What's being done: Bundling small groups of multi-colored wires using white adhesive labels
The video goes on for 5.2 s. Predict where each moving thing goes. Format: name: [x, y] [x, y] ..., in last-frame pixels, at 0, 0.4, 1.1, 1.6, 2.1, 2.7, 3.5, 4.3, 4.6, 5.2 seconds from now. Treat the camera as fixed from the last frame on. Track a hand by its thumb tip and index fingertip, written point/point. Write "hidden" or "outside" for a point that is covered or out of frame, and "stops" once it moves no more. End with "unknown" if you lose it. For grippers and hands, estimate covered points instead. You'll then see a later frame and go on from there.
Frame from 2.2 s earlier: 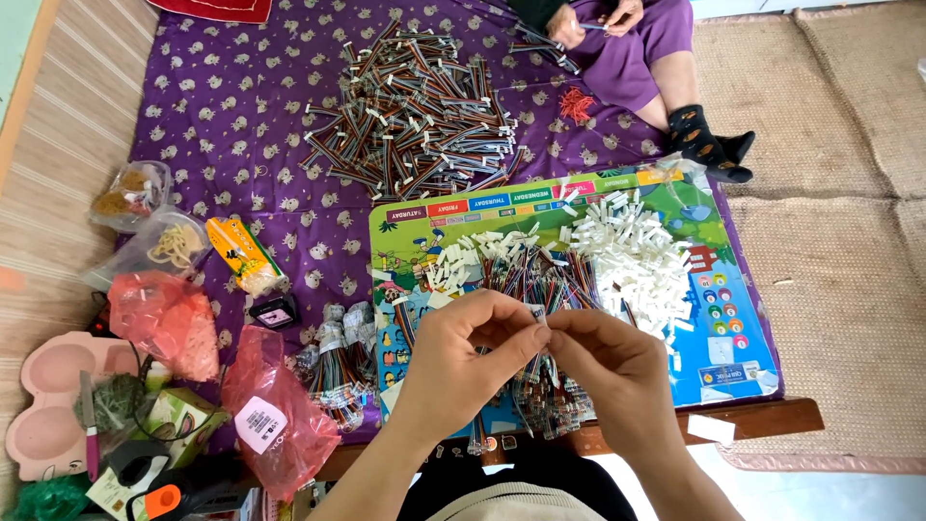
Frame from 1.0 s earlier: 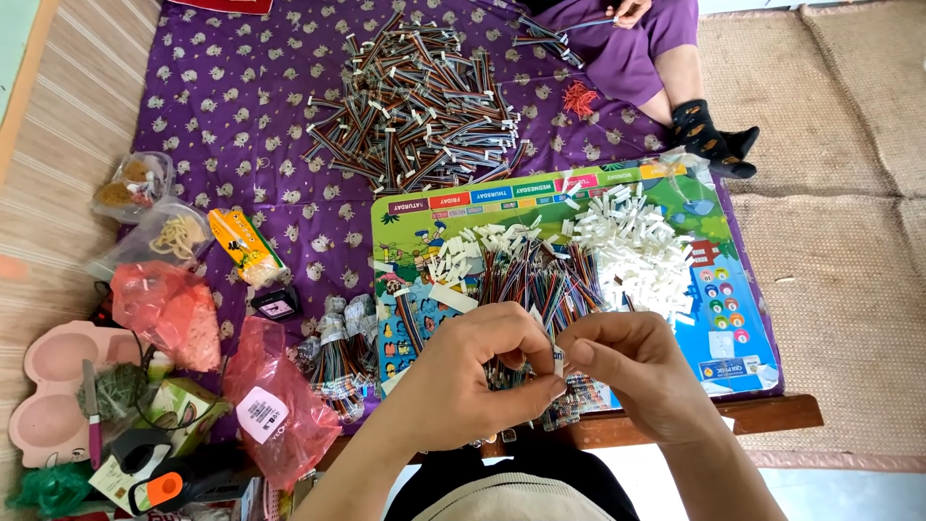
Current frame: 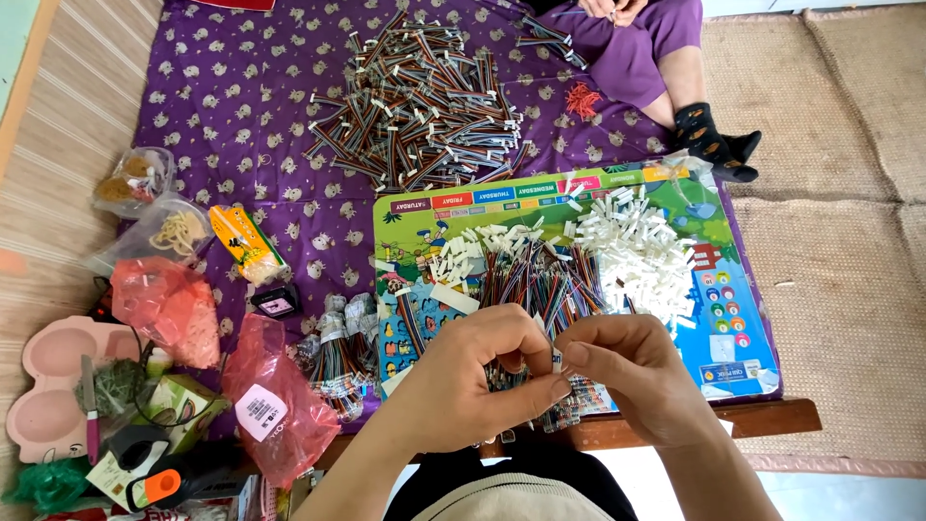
tan adhesive bandage strip: [557, 360] [555, 357] [554, 358] [550, 357] [543, 349] [527, 329] [541, 325] [535, 350] [538, 354] [540, 368]
left hand: [566, 380]/[541, 380] [564, 380]/[538, 378] [562, 382]/[539, 378] [557, 380]/[536, 380] [549, 367]/[526, 374] [510, 340]/[503, 351] [506, 343]/[506, 343] [534, 369]/[528, 371] [537, 377]/[527, 378] [542, 389]/[527, 392]
right hand: [569, 351]/[560, 367] [570, 348]/[554, 356] [568, 347]/[554, 365] [567, 348]/[544, 357] [557, 343]/[548, 366] [572, 319]/[560, 291] [558, 343]/[571, 289] [551, 364]/[544, 352] [552, 372]/[543, 363] [546, 375]/[546, 374]

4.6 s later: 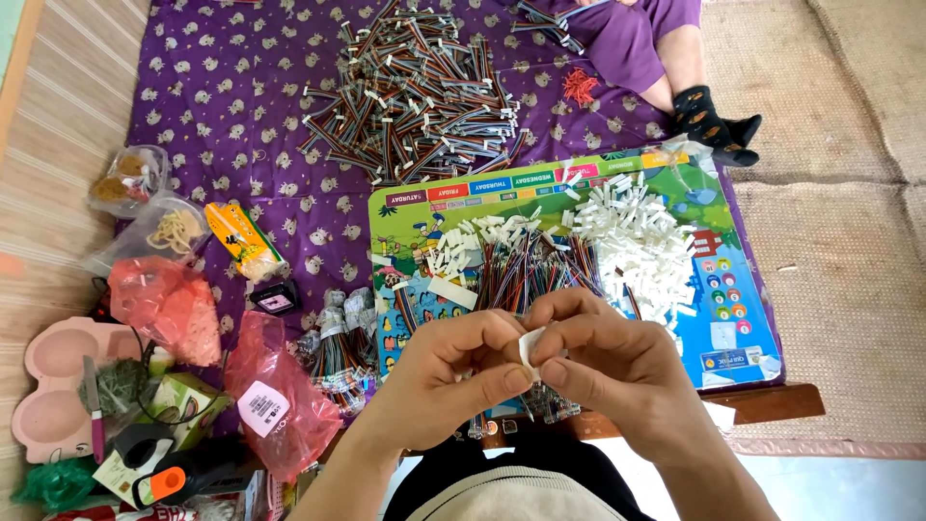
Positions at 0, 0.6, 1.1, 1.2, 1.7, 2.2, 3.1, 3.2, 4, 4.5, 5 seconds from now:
tan adhesive bandage strip: [531, 350] [533, 364] [532, 364] [532, 358] [550, 335] [533, 342] [523, 343] [526, 351] [533, 320] [529, 324] [520, 314]
left hand: [529, 374]/[520, 375] [535, 386]/[520, 389] [534, 386]/[519, 390] [535, 381]/[518, 385] [537, 368]/[535, 375] [527, 360]/[522, 369] [523, 356]/[510, 371] [515, 359]/[516, 370] [491, 345]/[484, 355] [528, 330]/[526, 350] [520, 322]/[516, 341]
right hand: [546, 368]/[537, 359] [540, 371]/[540, 370] [537, 373]/[538, 371] [540, 373]/[538, 368] [551, 372]/[551, 372] [540, 356]/[544, 372] [543, 349]/[544, 367] [547, 350]/[543, 360] [579, 327]/[571, 327] [537, 336]/[536, 340] [531, 332]/[520, 326]

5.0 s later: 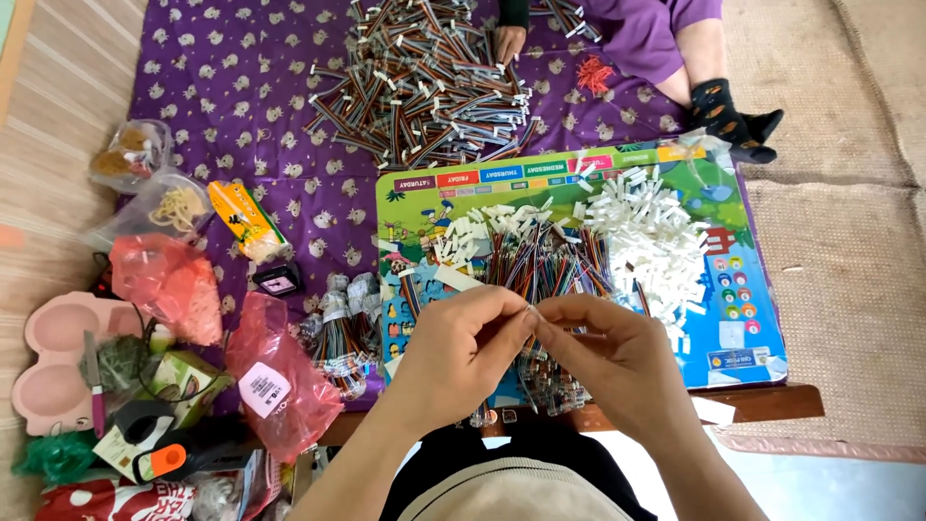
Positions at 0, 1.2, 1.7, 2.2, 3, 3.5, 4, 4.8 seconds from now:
tan adhesive bandage strip: [531, 310] [554, 292] [572, 321] [565, 314] [561, 340] [540, 304] [618, 269] [521, 330]
thin white bandage wrapper: hidden [503, 321] [542, 371] [521, 360] [518, 359] [516, 359] [483, 318] hidden
left hand: [532, 318]/[527, 337] [532, 314]/[538, 283] [511, 306]/[523, 303] [530, 322]/[527, 314] [536, 343]/[540, 340] [499, 353]/[498, 351] [470, 359]/[473, 353] [499, 352]/[509, 319]
right hand: [541, 327]/[530, 321] [593, 295]/[587, 291] [606, 308]/[599, 313] [600, 312]/[595, 311] [562, 304]/[562, 305] [569, 283]/[565, 283] [652, 262]/[649, 263] [544, 313]/[533, 312]

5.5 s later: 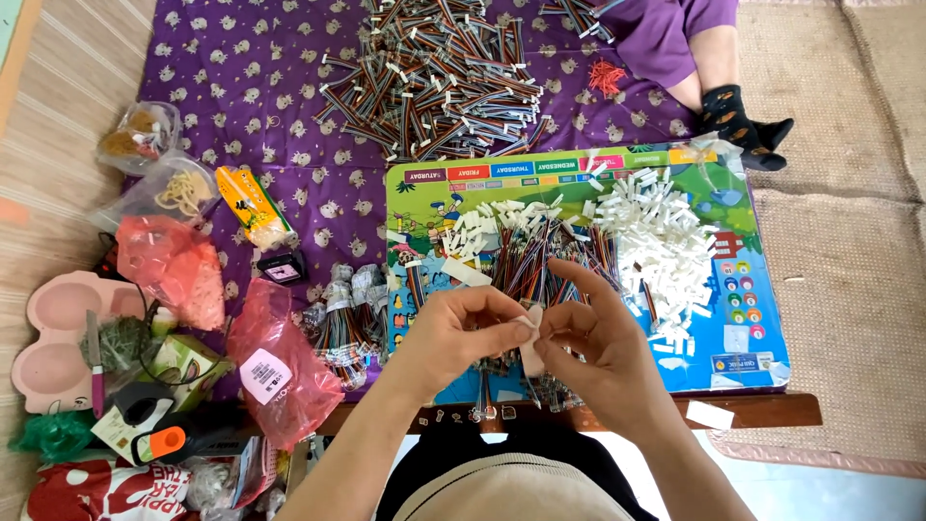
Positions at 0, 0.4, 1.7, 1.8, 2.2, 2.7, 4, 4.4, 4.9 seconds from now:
tan adhesive bandage strip: [532, 344] [544, 365] [537, 302] [537, 305] [541, 307] [556, 335] [566, 335] [567, 329] [591, 326]
left hand: [532, 328]/[533, 324] [462, 296]/[452, 293] [537, 313]/[530, 337] [538, 314]/[529, 337] [541, 319]/[539, 327] [532, 330]/[540, 292] [532, 340]/[535, 342] [543, 336]/[532, 343] [573, 359]/[583, 344]
right hand: [540, 342]/[549, 266] [553, 364]/[535, 284] [552, 330]/[576, 250] [548, 334]/[573, 251] [546, 340]/[592, 255] [574, 335]/[575, 254] [604, 302]/[529, 281] [599, 303]/[533, 275] [657, 312]/[607, 255]

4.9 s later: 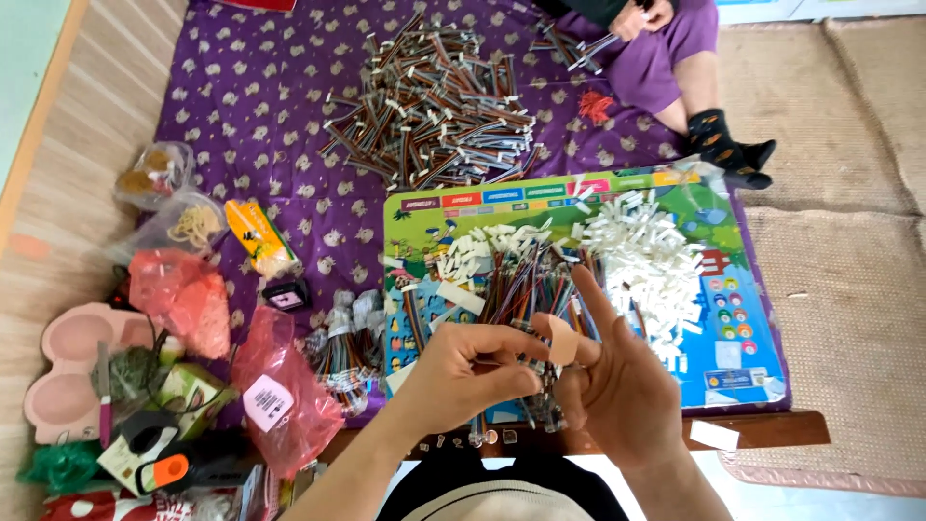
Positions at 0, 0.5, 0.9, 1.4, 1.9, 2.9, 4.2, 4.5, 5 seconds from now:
tan adhesive bandage strip: [561, 340] [632, 368] [656, 397] [624, 415] [612, 382] hidden hidden hidden hidden
white wrapped adhesive strip: [460, 298] [460, 298] [460, 298] [460, 298] [460, 298] hidden [465, 268] [526, 302] [561, 327]
left hand: [541, 370]/[555, 357] [628, 382]/[632, 381] [660, 416]/[650, 370] [619, 458]/[640, 418] [451, 340]/[435, 303] [450, 314]/[479, 292] [462, 273]/[460, 277] [528, 289]/[526, 282] [557, 316]/[549, 283]
right hand: [620, 325]/[577, 273] [716, 358]/[638, 308] [692, 401]/[669, 312] [643, 414]/[652, 325] [636, 392]/[618, 359] [505, 481]/[500, 460] [543, 457]/[527, 400] [596, 357]/[575, 341] [572, 358]/[556, 371]

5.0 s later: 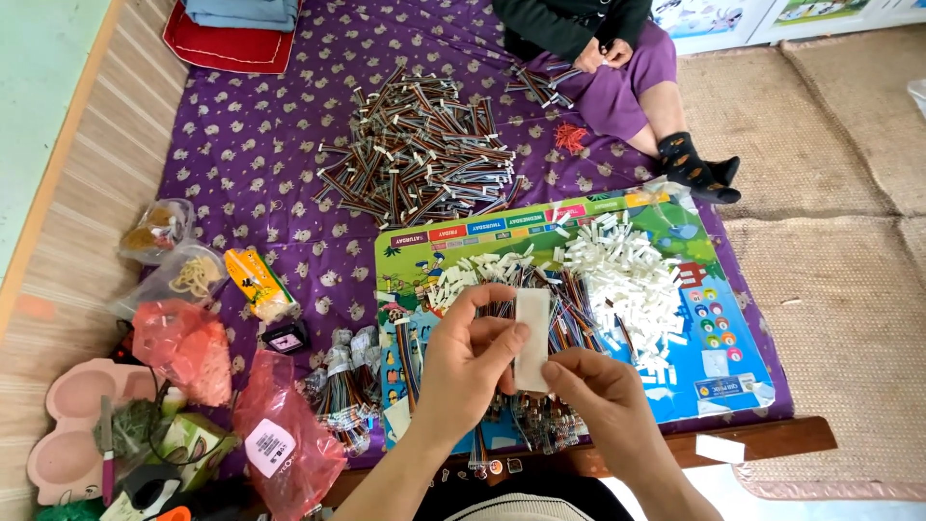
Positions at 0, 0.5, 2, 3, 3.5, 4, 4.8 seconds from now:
white wrapped adhesive strip: [531, 339] [557, 343] [562, 358] [559, 349] [560, 350] [558, 354] [538, 358]
left hand: [524, 328]/[516, 299] [557, 369]/[562, 356] [556, 373]/[567, 356] [545, 377]/[560, 358] [549, 379]/[562, 358] [553, 384]/[561, 360] [545, 377]/[541, 389]
right hand: [546, 368]/[533, 382] [583, 369]/[562, 366] [567, 386]/[561, 381] [561, 384]/[558, 377] [563, 387]/[562, 375] [562, 386]/[565, 382] [554, 392]/[554, 398]

